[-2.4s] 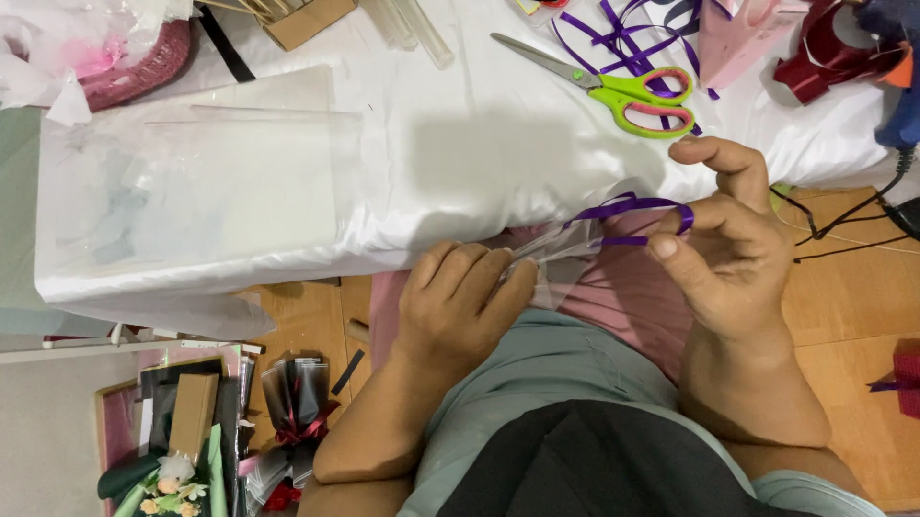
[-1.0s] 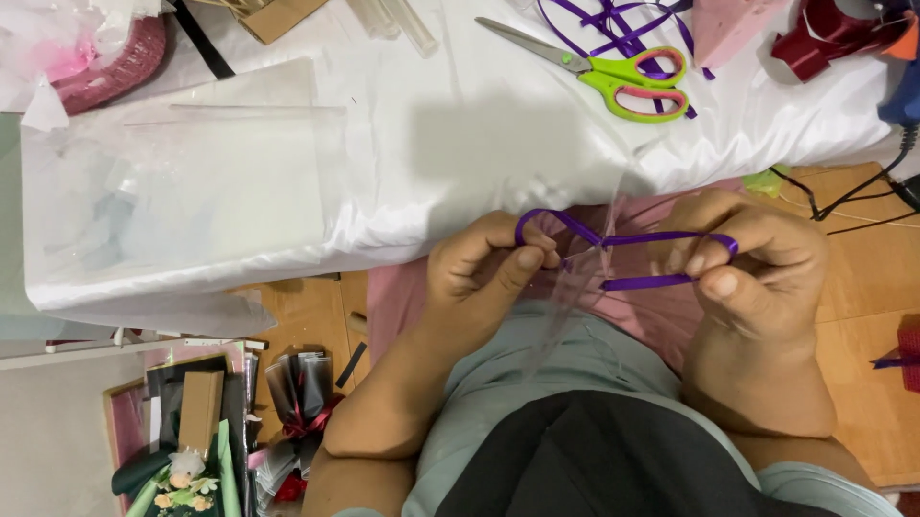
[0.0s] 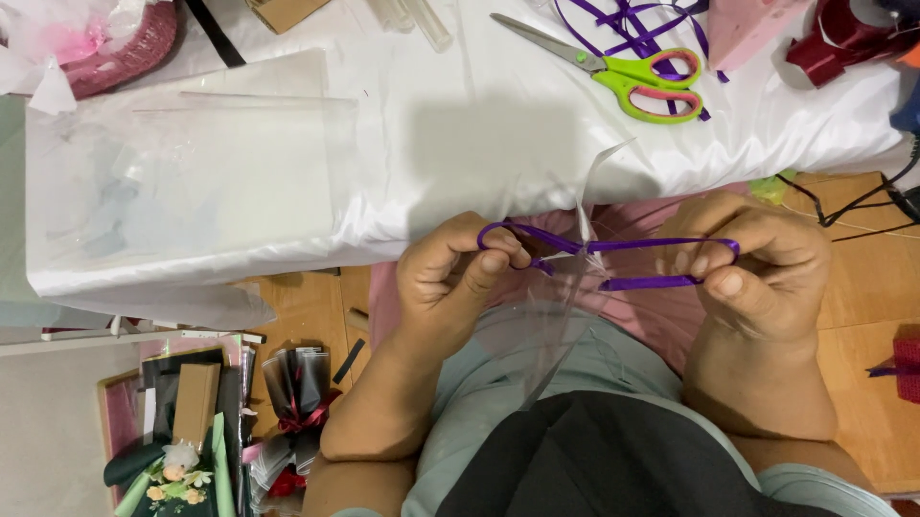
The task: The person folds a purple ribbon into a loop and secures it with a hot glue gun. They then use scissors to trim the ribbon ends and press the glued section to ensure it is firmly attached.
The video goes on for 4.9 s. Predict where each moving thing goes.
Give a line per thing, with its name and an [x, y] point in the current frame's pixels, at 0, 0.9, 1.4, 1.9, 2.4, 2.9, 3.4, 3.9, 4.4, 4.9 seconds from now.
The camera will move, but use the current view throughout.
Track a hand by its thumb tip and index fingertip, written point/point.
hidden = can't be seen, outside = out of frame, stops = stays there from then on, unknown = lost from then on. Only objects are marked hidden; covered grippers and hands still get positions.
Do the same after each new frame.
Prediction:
clear plastic bag with purple ribbon handles: [578, 266] [569, 266] [543, 258] [565, 264] [570, 265] [580, 264] [581, 273] [582, 277] [581, 268] [588, 269]
left hand: [501, 255]/[509, 250] [482, 258]/[494, 254] [542, 279]/[542, 271] [558, 276]/[563, 268] [555, 268]/[555, 258] [579, 270]/[568, 219] [565, 275]/[564, 206] [568, 273]/[567, 225] [570, 268]/[571, 200] [568, 256]/[579, 197]
right hand: [713, 279]/[702, 267] [720, 276]/[708, 271] [646, 266]/[669, 215] [578, 282]/[608, 210] [584, 265]/[603, 246] [585, 263]/[603, 273] [616, 277]/[617, 276] [603, 260]/[617, 279] [598, 258]/[595, 233] [585, 269]/[599, 236]

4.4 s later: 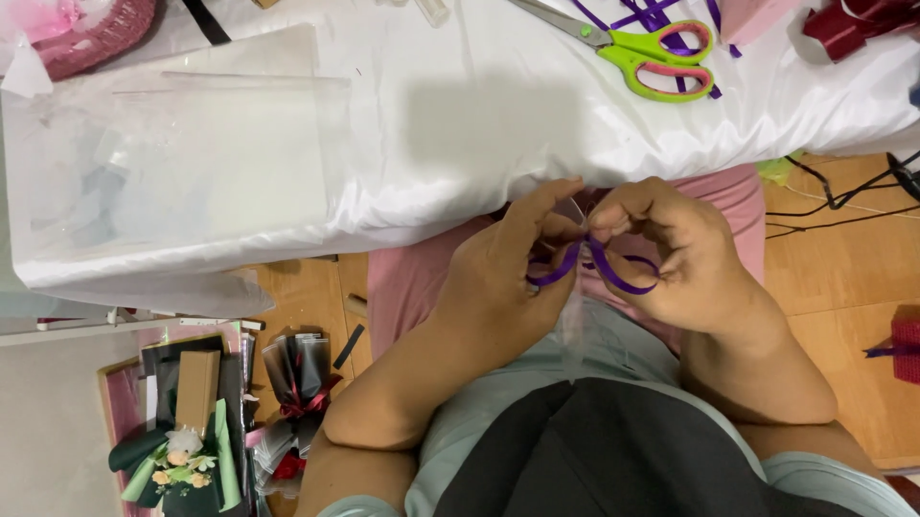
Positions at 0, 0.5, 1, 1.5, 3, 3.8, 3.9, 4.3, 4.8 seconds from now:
clear plastic bag with purple ribbon handles: [585, 258] [593, 259] [596, 260] [594, 267] [597, 255] [517, 271] [516, 275] [505, 276] [474, 279]
left hand: [574, 258]/[576, 187] [572, 246]/[584, 184] [545, 242]/[593, 200] [576, 237]/[597, 192] [569, 239]/[540, 173] [528, 246]/[506, 159] [528, 250]/[508, 164] [492, 268]/[479, 174] [455, 277]/[449, 177]
right hand: [602, 248]/[600, 221] [588, 259]/[604, 224] [611, 229]/[612, 226] [604, 224]/[594, 220] [619, 218]/[635, 221] [668, 233]/[663, 149] [663, 217]/[654, 139] [725, 174]/[736, 109] [792, 125]/[844, 101]

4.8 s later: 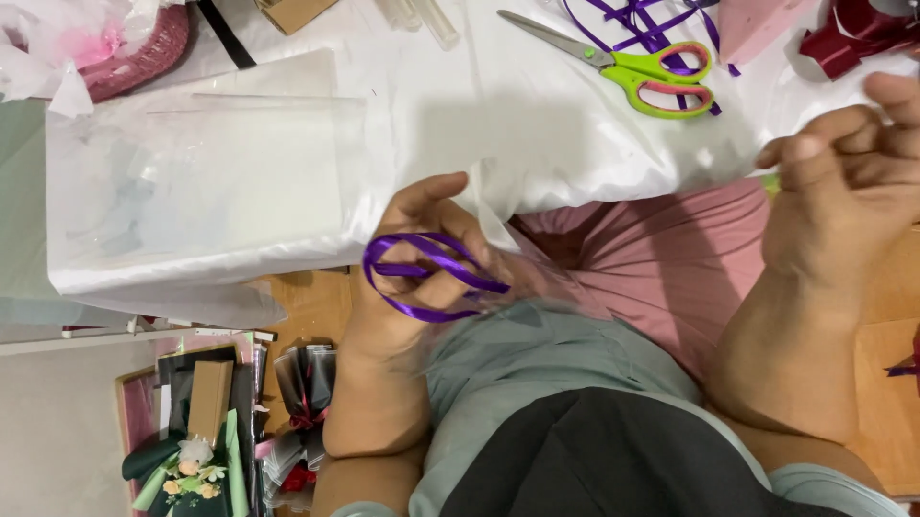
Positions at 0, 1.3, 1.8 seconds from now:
clear plastic bag with purple ribbon handles: [482, 279] [541, 232] [544, 226]
left hand: [464, 275]/[458, 182] [511, 228]/[416, 132] [490, 225]/[441, 185]
right hand: [791, 133]/[841, 110] [671, 199]/[686, 182] [678, 188]/[694, 180]

